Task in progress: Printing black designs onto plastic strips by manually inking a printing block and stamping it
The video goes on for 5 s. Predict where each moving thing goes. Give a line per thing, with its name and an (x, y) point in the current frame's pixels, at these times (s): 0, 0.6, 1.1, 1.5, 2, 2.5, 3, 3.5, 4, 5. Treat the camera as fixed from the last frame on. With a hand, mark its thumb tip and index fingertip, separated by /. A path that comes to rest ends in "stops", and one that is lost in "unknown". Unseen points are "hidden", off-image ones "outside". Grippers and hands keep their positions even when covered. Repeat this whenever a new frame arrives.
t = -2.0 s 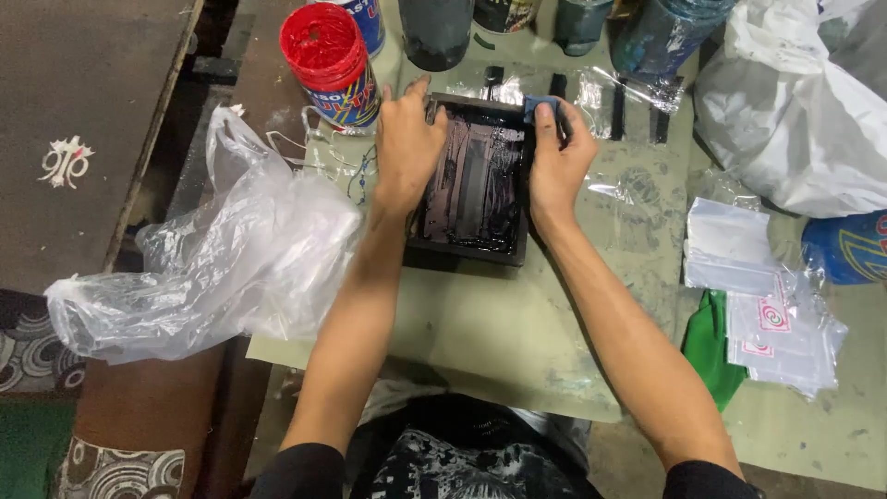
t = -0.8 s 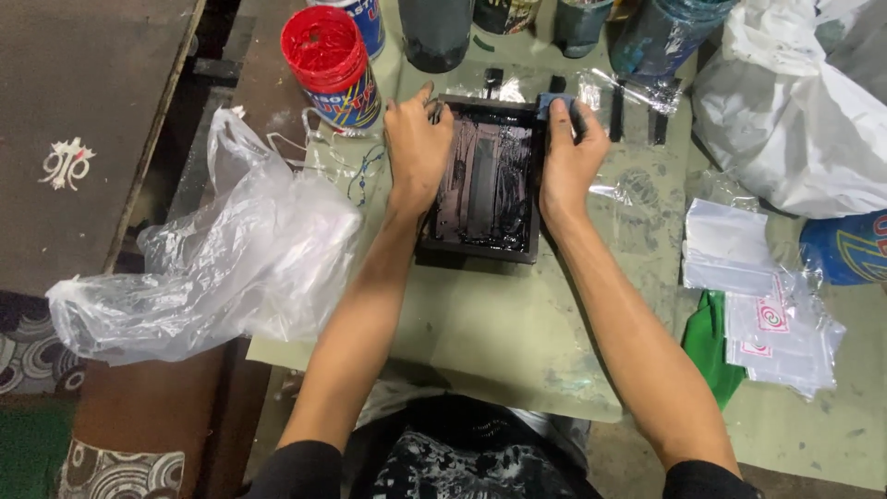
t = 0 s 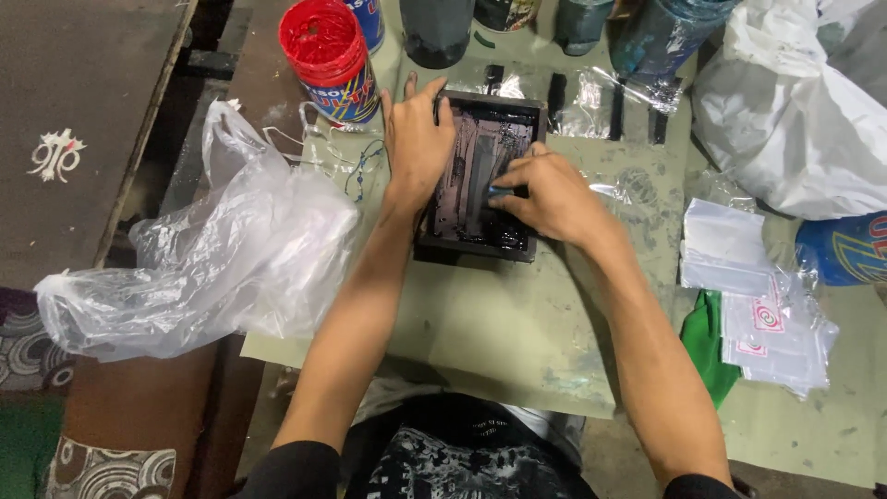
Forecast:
small blue squeegee: (500, 190) (489, 125) (487, 130) (484, 144) (483, 129) (482, 145) (479, 201) (486, 197) (482, 153) (573, 110)
left hand: (445, 100)/(444, 75) (443, 100)/(445, 76) (440, 101)/(443, 71) (439, 103)/(445, 72) (439, 102)/(445, 72) (440, 101)/(444, 74) (440, 94)/(442, 74) (441, 99)/(444, 78) (440, 102)/(445, 81) (449, 106)/(424, 62)
right hand: (495, 198)/(494, 178) (488, 135)/(491, 131) (486, 129)/(497, 143) (481, 154)/(496, 170) (484, 132)/(497, 152) (512, 163)/(493, 177) (491, 207)/(482, 213) (491, 197)/(479, 197) (506, 172)/(492, 187) (574, 105)/(590, 96)

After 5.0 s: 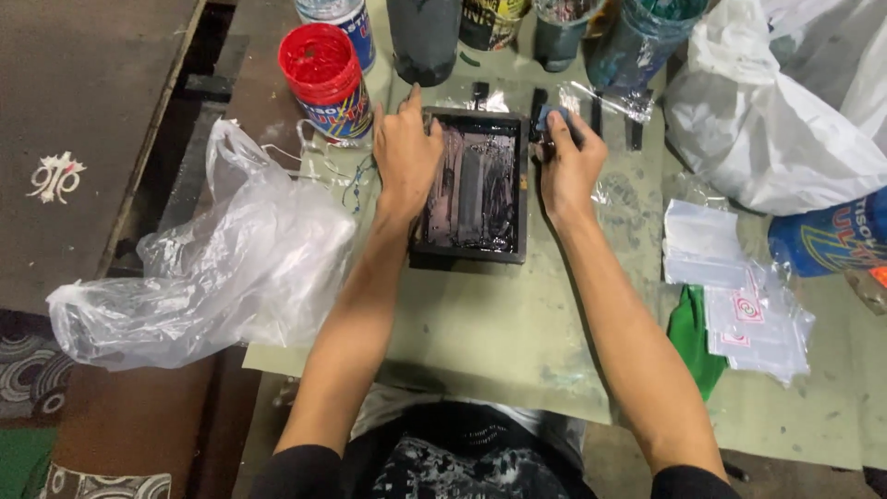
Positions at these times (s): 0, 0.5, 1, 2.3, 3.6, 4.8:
dark wooden printing screen frame: (470, 184) (455, 167) (427, 148) (403, 147) (461, 194) (461, 197)
small blue squeegee: (553, 121) (554, 118) (556, 115) (465, 178) (527, 138) (482, 149)
left hand: (438, 120)/(413, 80) (406, 99)/(387, 74) (387, 86)/(370, 69) (380, 87)/(366, 67) (419, 123)/(411, 98) (424, 127)/(415, 105)
right hand: (553, 115)/(568, 108) (551, 112)/(550, 118) (557, 109)/(553, 109) (464, 181)/(474, 185) (529, 135)/(519, 133) (473, 150)/(482, 140)

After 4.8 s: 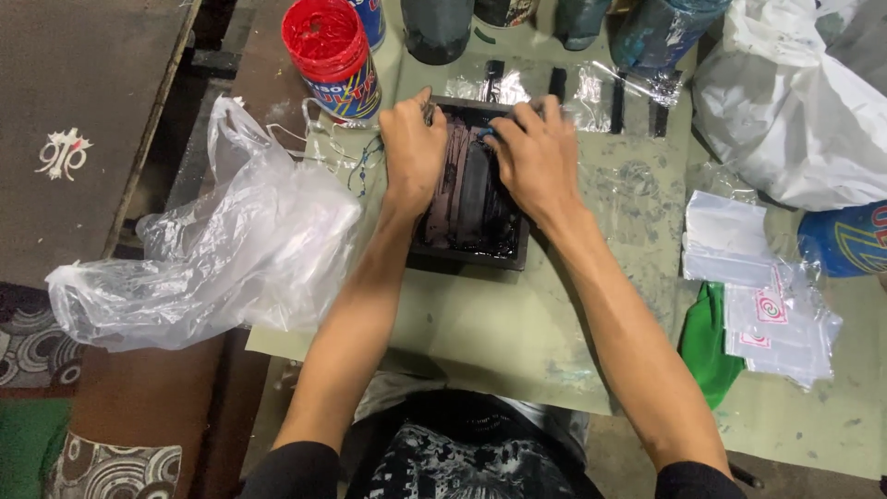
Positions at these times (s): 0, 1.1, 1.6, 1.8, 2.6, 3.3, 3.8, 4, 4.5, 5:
dark wooden printing screen frame: (471, 183) (471, 184) (473, 185) (473, 183) (473, 183) (459, 163) (432, 154) (423, 146) (402, 138) (486, 164)
small blue squeegee: (495, 133) (478, 138) (471, 186) (470, 197) (550, 107) (575, 111) (578, 111) (543, 131) (459, 154) (626, 78)
left hand: (435, 108)/(426, 84) (432, 113)/(428, 85) (432, 111)/(430, 86) (434, 110)/(426, 92) (434, 110)/(431, 95) (418, 86)/(401, 57) (397, 80)/(378, 55) (386, 77)/(367, 51) (375, 73)/(356, 52) (433, 83)/(425, 54)
right hand: (485, 134)/(495, 123) (471, 148)/(486, 159) (504, 192)/(490, 214) (479, 208)/(473, 211) (548, 103)/(544, 96) (578, 106)/(575, 102) (585, 107)/(576, 101) (541, 127)/(524, 130) (457, 146)/(446, 149) (644, 76)/(636, 67)

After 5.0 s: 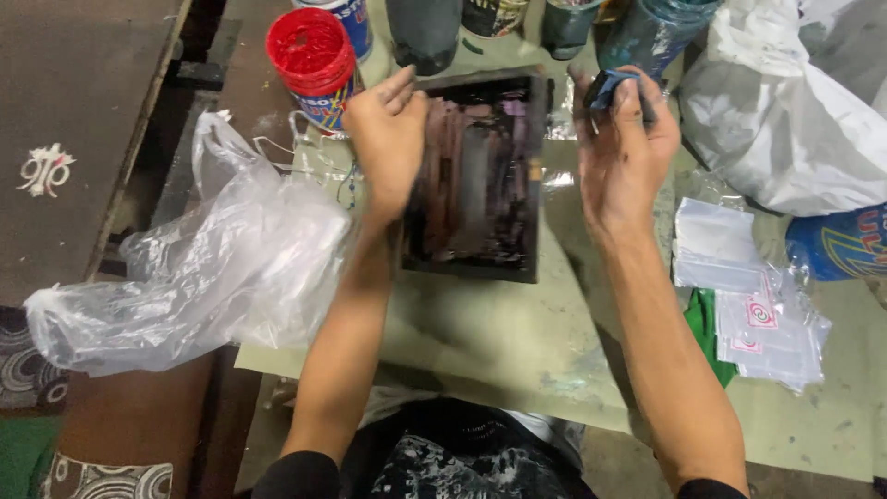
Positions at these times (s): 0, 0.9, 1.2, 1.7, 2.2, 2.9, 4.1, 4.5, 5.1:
dark wooden printing screen frame: (474, 175) (538, 193) (540, 187) (538, 188) stops
small blue squeegee: (608, 90) (622, 127) (619, 122) (616, 124) (606, 129) (592, 128) (583, 128) stops
left hand: (418, 95)/(409, 66) (496, 117)/(487, 88) (491, 110)/(493, 79) (490, 112)/(495, 77) (493, 120)/(498, 86) (482, 104)/(484, 78) (445, 190)/(428, 104) (446, 192)/(432, 112) (447, 192)/(433, 117)
right hand: (626, 89)/(619, 79) (625, 119)/(621, 109) (621, 116)/(623, 107) (620, 118)/(612, 110) (603, 124)/(604, 112) (592, 125)/(595, 114) (582, 126)/(584, 118) (583, 126)/(582, 119) (580, 131)/(582, 126)

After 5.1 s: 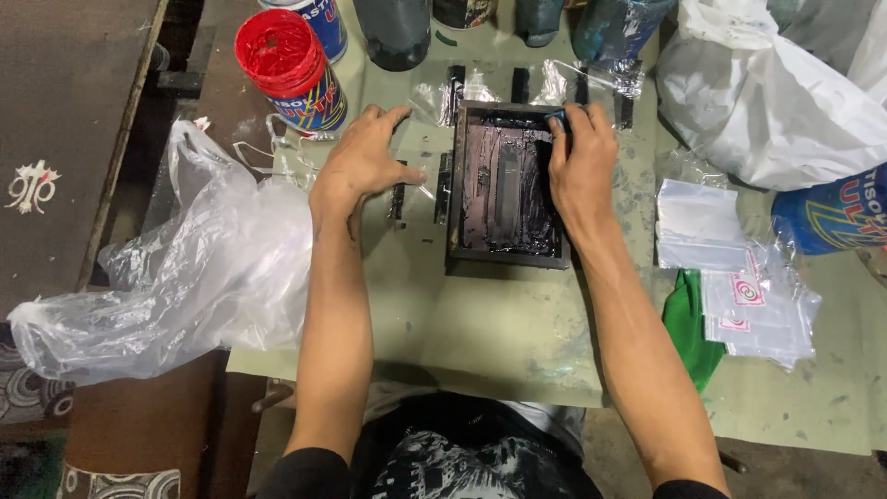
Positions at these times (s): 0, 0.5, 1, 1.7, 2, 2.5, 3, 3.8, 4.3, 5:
small blue squeegee: (557, 118) (557, 117) (555, 118) (546, 131) (545, 130) (541, 135) (532, 142) (516, 133) (509, 160) (524, 178)
left hand: (423, 187)/(405, 113) (422, 186)/(406, 114) (424, 149)/(405, 106) (435, 156)/(426, 93) (424, 178)/(417, 111) (412, 163)/(419, 112) (462, 141)/(465, 113) (487, 119)/(484, 102) (479, 117)/(483, 95) (475, 117)/(482, 98)
right hand: (551, 118)/(553, 113) (554, 116)/(556, 110) (550, 115)/(556, 108) (538, 135)/(546, 120) (539, 136)/(544, 127) (536, 141)/(541, 130) (521, 151)/(532, 132) (523, 140)/(517, 132) (532, 170)/(521, 197) (518, 188)/(520, 164)

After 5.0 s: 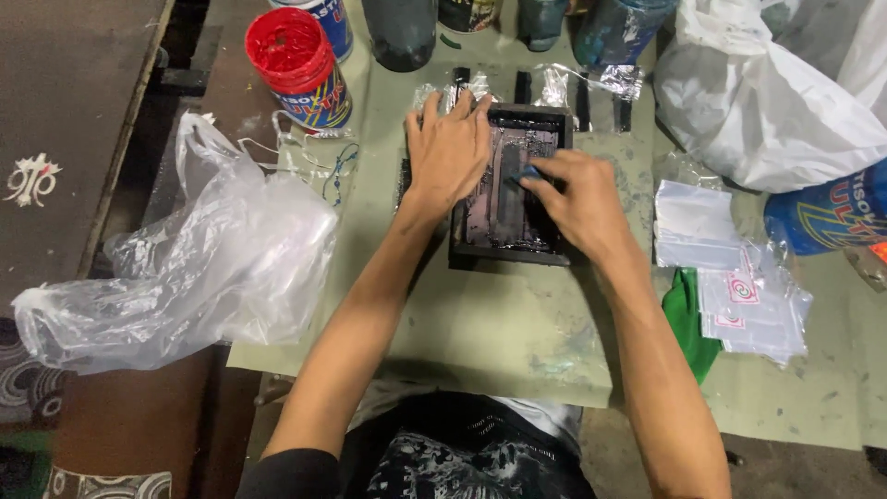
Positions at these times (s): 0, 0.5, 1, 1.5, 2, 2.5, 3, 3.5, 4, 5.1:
dark wooden printing screen frame: (511, 184) (511, 183) (511, 182) (511, 183) (513, 184) (513, 183) (518, 181) (610, 153) (601, 158) (636, 146)
small blue squeegee: (528, 175) (493, 173) (514, 140) (513, 192) (543, 164) (541, 139) (545, 140) (631, 111) (622, 116) (663, 109)
left hand: (481, 115)/(487, 97) (474, 119)/(487, 97) (476, 120)/(486, 97) (480, 119)/(487, 98) (486, 120)/(487, 97) (438, 119)/(449, 77) (437, 182)/(422, 104) (429, 180)/(427, 108) (421, 179)/(427, 112) (449, 108)/(437, 75)
right hand: (523, 184)/(525, 161) (491, 171)/(508, 186) (516, 132)/(528, 160) (525, 195)/(527, 221) (537, 170)/(541, 151) (557, 130)/(578, 96) (552, 178)/(563, 183) (661, 145)/(657, 142) (648, 146)/(657, 131) (689, 152)/(713, 170)

